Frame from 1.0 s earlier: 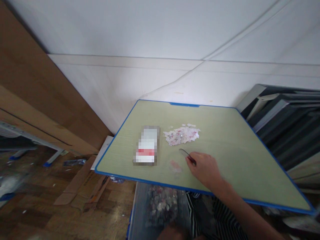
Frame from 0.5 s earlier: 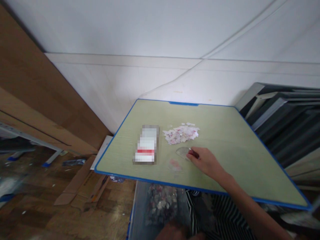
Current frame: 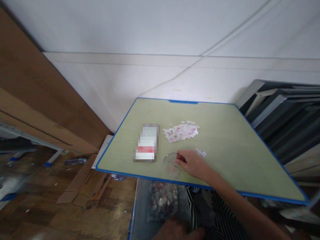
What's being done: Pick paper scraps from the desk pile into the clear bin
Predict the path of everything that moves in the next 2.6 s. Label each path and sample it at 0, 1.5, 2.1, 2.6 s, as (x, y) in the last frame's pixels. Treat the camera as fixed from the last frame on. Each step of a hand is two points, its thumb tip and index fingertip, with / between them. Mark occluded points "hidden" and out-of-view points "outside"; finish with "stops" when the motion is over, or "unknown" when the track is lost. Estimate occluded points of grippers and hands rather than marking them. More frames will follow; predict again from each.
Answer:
clear plastic scraper with red grip: (173, 159) (203, 144) (212, 178) (218, 181)
small bunch of white paper scraps: (201, 153) (201, 153) (208, 184) hidden
right hand: (178, 160)/(179, 164) (205, 143)/(207, 149) (214, 177)/(216, 184) (223, 183)/(225, 191)

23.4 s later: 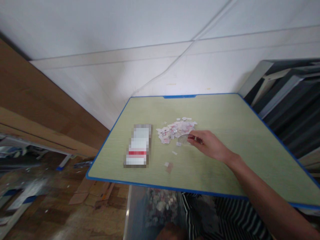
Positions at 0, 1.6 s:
right hand: (188, 139)/(189, 143) (190, 145)/(194, 150)

